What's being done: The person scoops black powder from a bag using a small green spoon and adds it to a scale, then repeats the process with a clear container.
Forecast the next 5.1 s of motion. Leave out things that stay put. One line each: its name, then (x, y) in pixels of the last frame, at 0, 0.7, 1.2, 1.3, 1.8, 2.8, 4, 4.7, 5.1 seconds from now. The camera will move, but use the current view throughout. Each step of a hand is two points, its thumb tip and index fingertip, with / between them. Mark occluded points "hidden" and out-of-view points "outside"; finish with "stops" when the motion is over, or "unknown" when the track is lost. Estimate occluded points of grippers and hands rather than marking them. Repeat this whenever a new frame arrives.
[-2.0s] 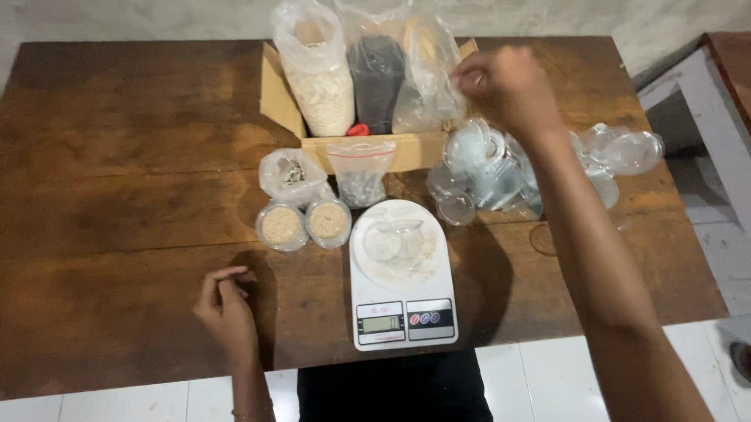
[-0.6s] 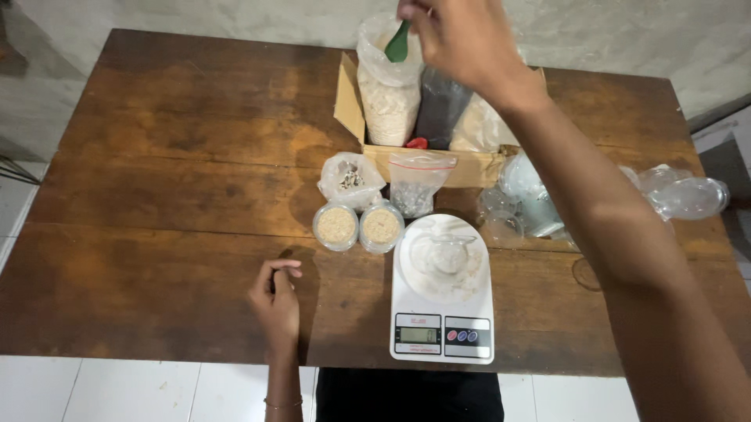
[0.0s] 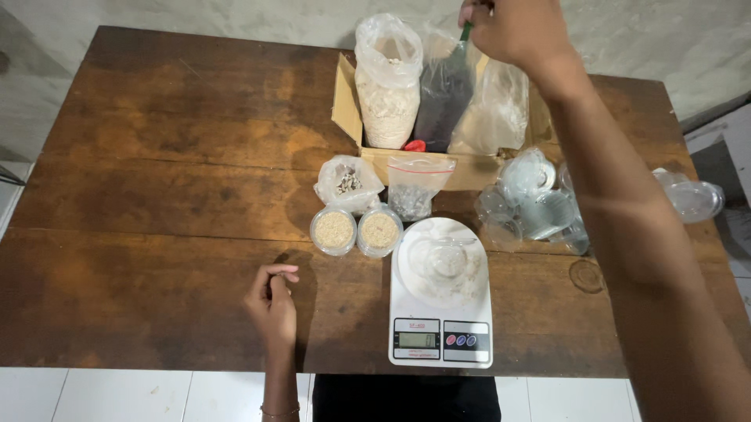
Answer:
small green spoon: (465, 36) (464, 50) (487, 29) (487, 27) (508, 8) (522, 247) (474, 272) hidden hidden
right hand: (485, 15)/(468, 24) (485, 32)/(476, 40) (525, 11)/(510, 13) (529, 8)/(516, 13) (563, 0)/(573, 3) (566, 228)/(553, 230) (502, 288)/(484, 289) (628, 74)/(632, 114) unknown

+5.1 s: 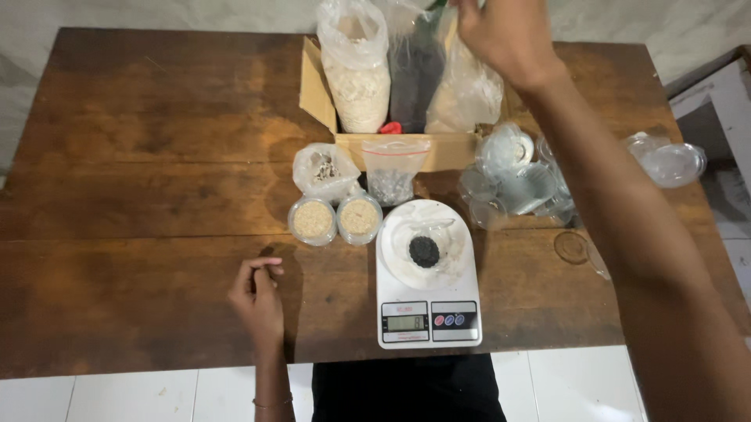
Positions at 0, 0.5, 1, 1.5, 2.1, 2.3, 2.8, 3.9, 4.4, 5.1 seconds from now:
small green spoon: hidden (433, 24) (438, 14) outside (517, 22) (539, 89) (491, 224) (457, 256) outside (430, 35)

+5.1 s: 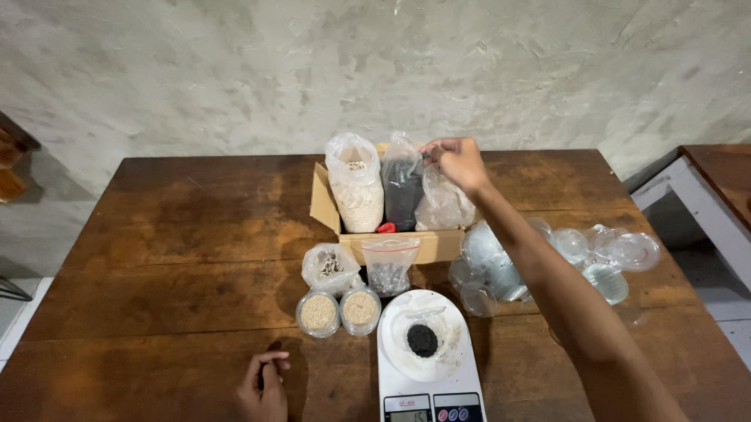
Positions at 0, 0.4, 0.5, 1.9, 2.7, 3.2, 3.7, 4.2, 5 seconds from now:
small green spoon: (414, 162) (425, 144) (424, 142) (482, 246) (446, 326) (439, 334) (448, 336) (479, 195) (429, 161)
right hand: (431, 149)/(419, 155) (450, 134)/(436, 136) (453, 132)/(439, 133) (529, 233)/(513, 236) (479, 321)/(470, 315) (470, 356)/(459, 350) (497, 357)/(477, 353) (524, 213)/(518, 203) (414, 142)/(407, 152)

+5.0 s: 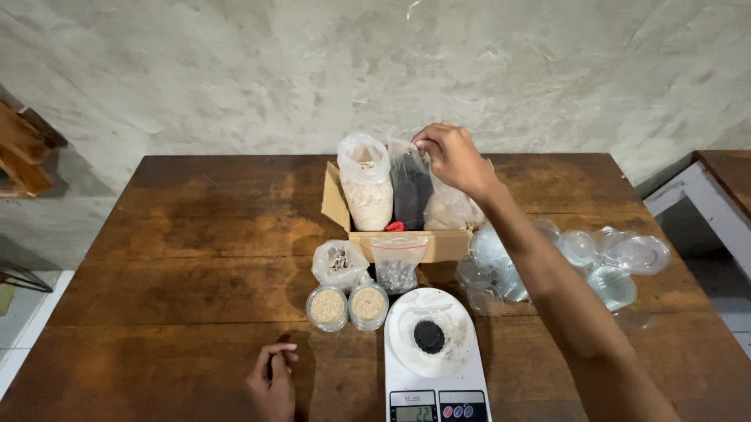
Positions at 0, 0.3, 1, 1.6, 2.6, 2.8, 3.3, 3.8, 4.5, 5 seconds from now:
small green spoon: (437, 161) (424, 152) (431, 139) (449, 131) (480, 322) (466, 322) (458, 320) (456, 320) (478, 317) (440, 132)
right hand: (423, 142)/(416, 152) (440, 144)/(424, 151) (462, 128)/(449, 129) (487, 122)/(475, 119) (507, 298)/(499, 310) (498, 304)/(488, 310) (489, 318)/(481, 312) (490, 322)/(481, 316) (521, 323)/(511, 328) (462, 126)/(455, 128)

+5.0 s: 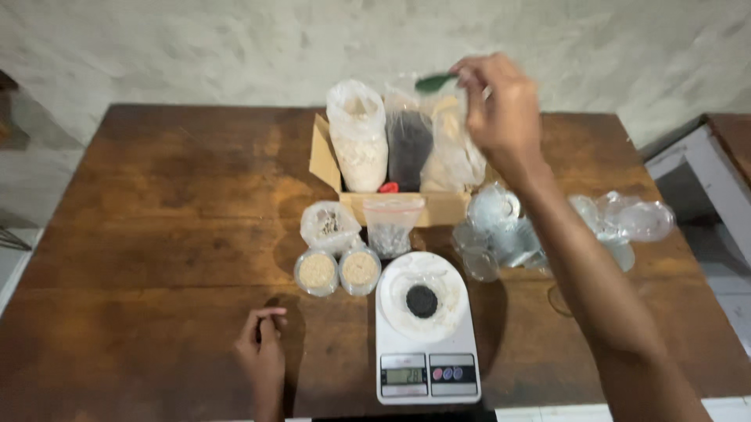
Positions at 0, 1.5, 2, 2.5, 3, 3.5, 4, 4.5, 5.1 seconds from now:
small green spoon: (439, 81) (427, 80) (468, 93) (497, 214) (467, 288) (443, 288) (447, 281) (444, 285) (473, 189)
right hand: (465, 74)/(456, 76) (466, 66)/(453, 67) (512, 79)/(498, 80) (547, 192)/(526, 200) (506, 271)/(490, 277) (476, 283)/(464, 280) (482, 282)/(471, 277) (484, 290)/(471, 291) (537, 190)/(521, 187)

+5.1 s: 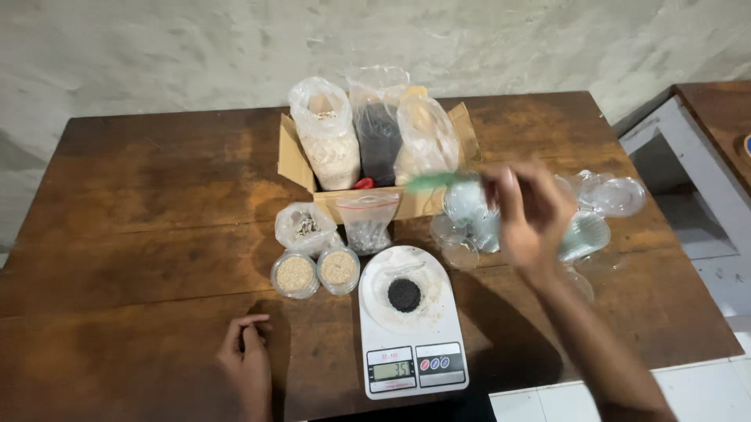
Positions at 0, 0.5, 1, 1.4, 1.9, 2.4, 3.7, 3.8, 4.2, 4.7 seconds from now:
small green spoon: (439, 181) (391, 70) (392, 103) (394, 99) (398, 84) (406, 64) (448, 281) (439, 281) (424, 285) (428, 278)
right hand: (502, 176)/(487, 175) (415, 45)/(401, 51) (421, 92)/(390, 96) (411, 86)/(396, 91) (428, 68)/(415, 70) (443, 50)/(433, 51) (481, 261)/(473, 265) (473, 263)/(464, 270) (457, 273)/(445, 273) (461, 274)/(450, 273)

